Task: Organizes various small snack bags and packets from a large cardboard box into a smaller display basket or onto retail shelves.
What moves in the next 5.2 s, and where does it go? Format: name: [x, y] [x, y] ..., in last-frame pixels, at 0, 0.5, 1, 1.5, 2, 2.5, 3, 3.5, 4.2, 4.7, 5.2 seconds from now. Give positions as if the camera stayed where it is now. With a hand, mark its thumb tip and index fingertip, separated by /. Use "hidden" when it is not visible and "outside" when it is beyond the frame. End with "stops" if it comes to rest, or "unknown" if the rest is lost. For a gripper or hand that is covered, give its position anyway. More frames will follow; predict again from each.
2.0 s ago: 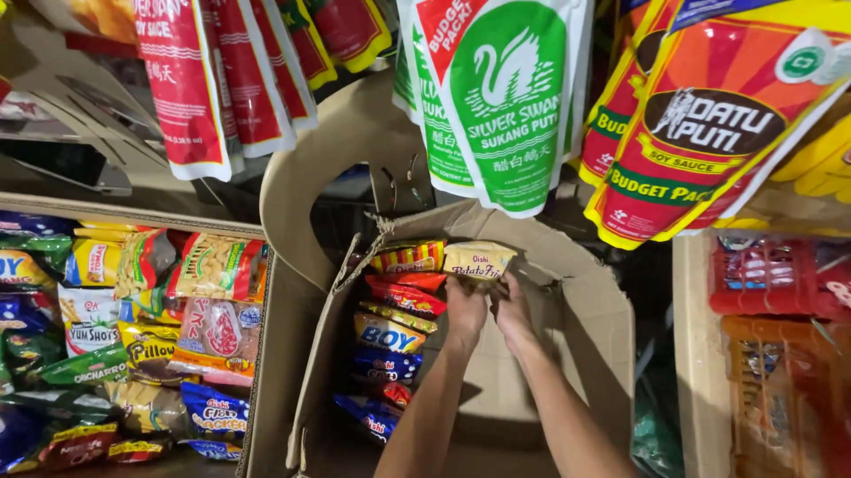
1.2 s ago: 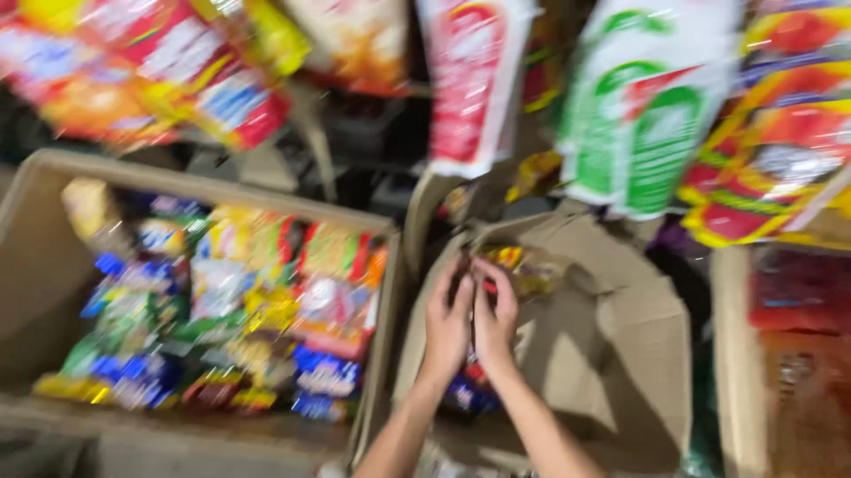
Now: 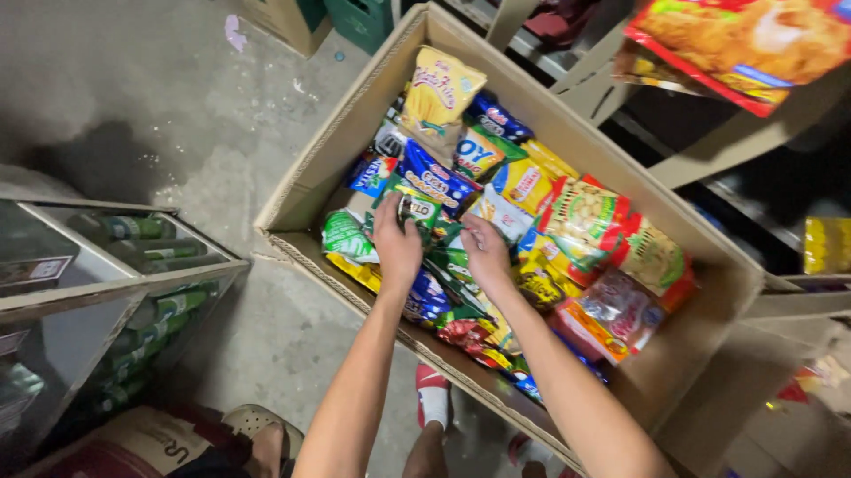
green Milo packet: [416, 212] [446, 227] [684, 334] outside [768, 374] hidden hidden hidden [808, 399] [808, 399] hidden
blue Oishi Fish Crackers bag: [424, 297] [424, 297] [424, 297] [424, 297] [424, 297] [424, 297] [424, 297] [440, 288] [735, 408] outside [756, 387]
left hand: [408, 221]/[398, 194] [438, 229]/[418, 203] [649, 294]/[638, 298] [836, 430]/[832, 409] [740, 410]/[752, 391] [814, 413]/[821, 386] [490, 264]/[499, 242] [423, 273]/[410, 231] [694, 357]/[677, 347] outside/[823, 434] [748, 381]/[690, 359]
right hand: [465, 232]/[467, 218] [446, 232]/[464, 205] [698, 315]/[674, 303] [811, 436]/[809, 427] [737, 366]/[737, 360] outside [499, 295]/[501, 273] [454, 280]/[457, 264] [756, 375]/[735, 366] outside [781, 396]/[762, 384]

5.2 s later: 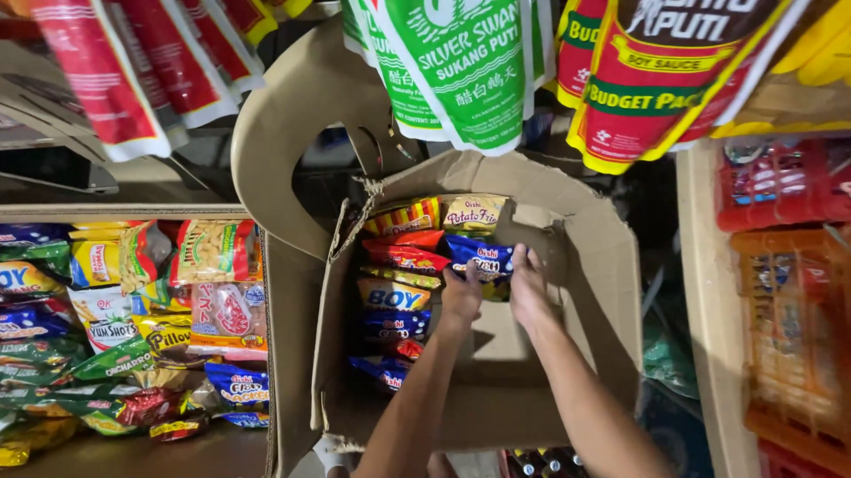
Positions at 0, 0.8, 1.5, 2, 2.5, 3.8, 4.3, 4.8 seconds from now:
blue Oishi Fish Crackers bag: [483, 260] [493, 246] stops
green Piattos bag: [100, 412] [100, 412] [100, 412] [129, 401] [63, 384] [513, 276] [510, 266] [485, 283]
left hand: [474, 260]/[450, 269] [503, 264]/[501, 260] [179, 340]/[182, 324] [164, 393]/[175, 359] [97, 364]/[113, 347] [502, 277]/[463, 265] [509, 272]/[484, 262] [537, 286]/[523, 265]
right hand: [521, 246]/[510, 246] [521, 236]/[539, 217] [221, 343]/[225, 333] [197, 402]/[199, 374] [172, 339]/[171, 329] [547, 257]/[544, 257] [547, 254]/[532, 260] [585, 253]/[580, 250]

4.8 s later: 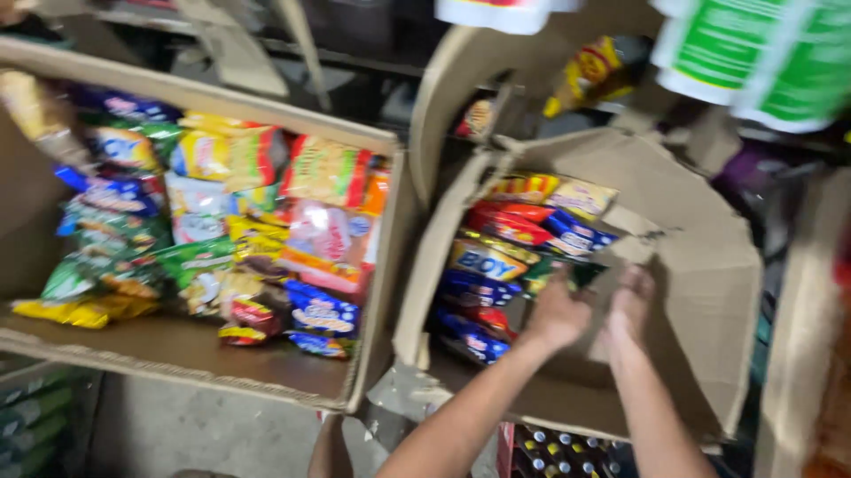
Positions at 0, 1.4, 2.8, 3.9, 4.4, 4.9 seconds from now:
green Chicharron bag: [197, 262] [143, 266] [501, 292] [513, 303] stops
yellow Pillows bag: [259, 246] [259, 246] [259, 246] [259, 246] [259, 246] [205, 247]
left hand: [595, 286]/[579, 262] [160, 274]/[135, 263] [495, 294]/[457, 273] [220, 262]/[231, 249] [60, 281]/[61, 263] [189, 273]/[179, 226]
right hand: [636, 267]/[629, 263] [165, 253]/[161, 246] [537, 298]/[530, 298] [293, 262]/[300, 246] [134, 298]/[140, 284] [238, 257]/[236, 228]

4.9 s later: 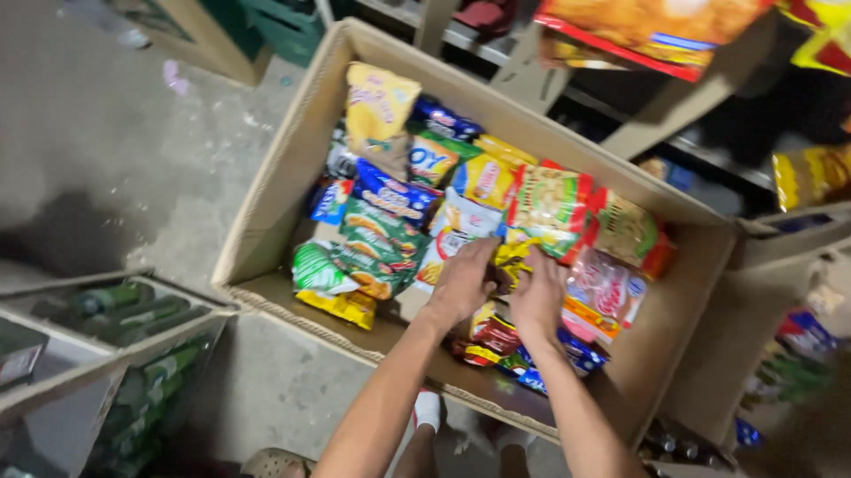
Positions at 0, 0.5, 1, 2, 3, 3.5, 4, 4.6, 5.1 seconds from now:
yellow Pillows bag: [513, 263] [525, 264] [788, 378] [694, 358] [763, 380] stops
white Yum Shots bag: [459, 232] [459, 232] [459, 232] [459, 232] [459, 232] [458, 229] [516, 247] outside [703, 379]
left hand: [493, 283]/[496, 238] [513, 271]/[490, 255] [798, 373]/[766, 330] [682, 359]/[665, 337] [484, 275]/[479, 268] [454, 255]/[426, 218] [498, 247]/[472, 219] outside/[833, 369] [698, 363]/[679, 358]
right hand: [526, 275]/[535, 248] [578, 293]/[606, 266] [832, 384]/[805, 359] [722, 371]/[716, 365] [552, 290]/[553, 281] [465, 247]/[463, 245] [518, 252]/[520, 235] outside [732, 376]/[716, 370]

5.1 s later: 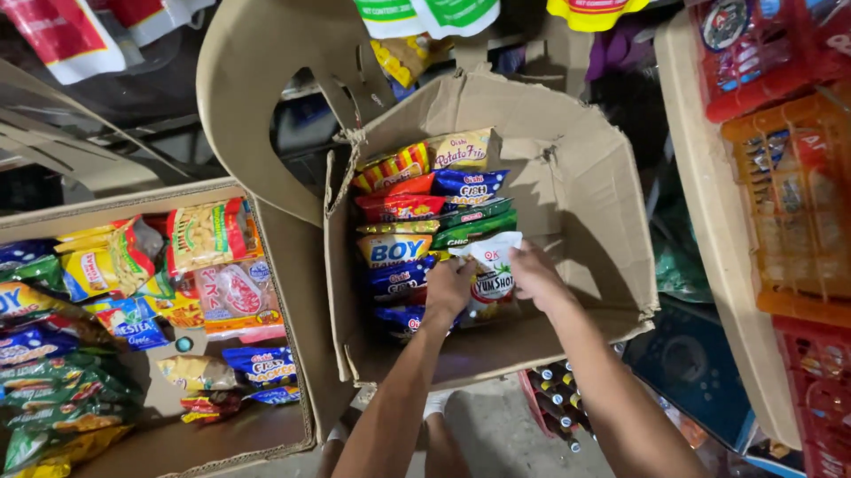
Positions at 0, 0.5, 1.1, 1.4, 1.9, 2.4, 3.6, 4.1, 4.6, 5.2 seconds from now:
green pancit canton noodle packet: [69, 417] [69, 417] [69, 417] [125, 410] [95, 409] [163, 374] [489, 300] [503, 317] stops
green pancit canton noodle packet: [64, 393] [64, 393] [64, 393] [64, 393] [64, 393] [64, 393] [64, 393] [64, 393] [64, 393] [94, 404]
left hand: [474, 262]/[466, 266] [433, 253]/[422, 231] [118, 389]/[112, 375] [113, 411]/[88, 394] [80, 411]/[67, 409] [123, 346]/[130, 331] [465, 296]/[471, 272] [488, 288]/[483, 268] [258, 294]/[263, 274] [105, 397]/[55, 386]
right hand: [512, 249]/[510, 249] [483, 234]/[496, 204] [163, 388]/[162, 370] [193, 392]/[204, 367] [172, 381]/[186, 369] [228, 306]/[239, 298] [502, 290]/[506, 280] [468, 260]/[479, 259] [250, 285]/[255, 288] [178, 368]/[195, 347]

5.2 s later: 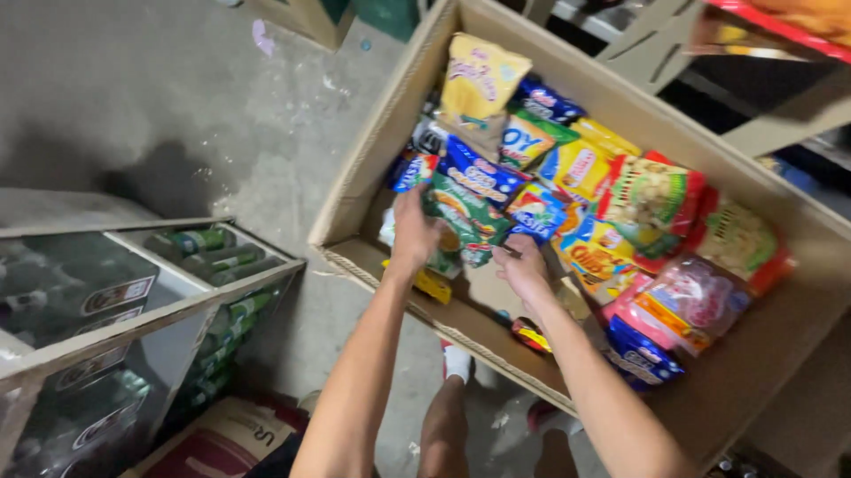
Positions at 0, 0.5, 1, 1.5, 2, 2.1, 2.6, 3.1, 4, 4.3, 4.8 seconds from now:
green pancit canton noodle packet: [459, 232] [450, 237] [486, 268] [660, 355] outside outside outside outside outside outside hidden
left hand: [442, 222]/[425, 181] [434, 242]/[435, 212] [468, 222]/[458, 230] [640, 264]/[600, 270] [850, 427]/[781, 401] outside/[788, 406] outside [790, 447]/[786, 435] [795, 447]/[788, 431] [671, 354]/[665, 339] [479, 242]/[467, 212]
right hand: [494, 249]/[506, 239] [479, 244]/[480, 243] [555, 229]/[556, 214] [735, 305]/[698, 292] outside/[802, 408] outside/[796, 423] outside outside/[815, 472] outside [712, 391]/[720, 374] [528, 271]/[540, 259]

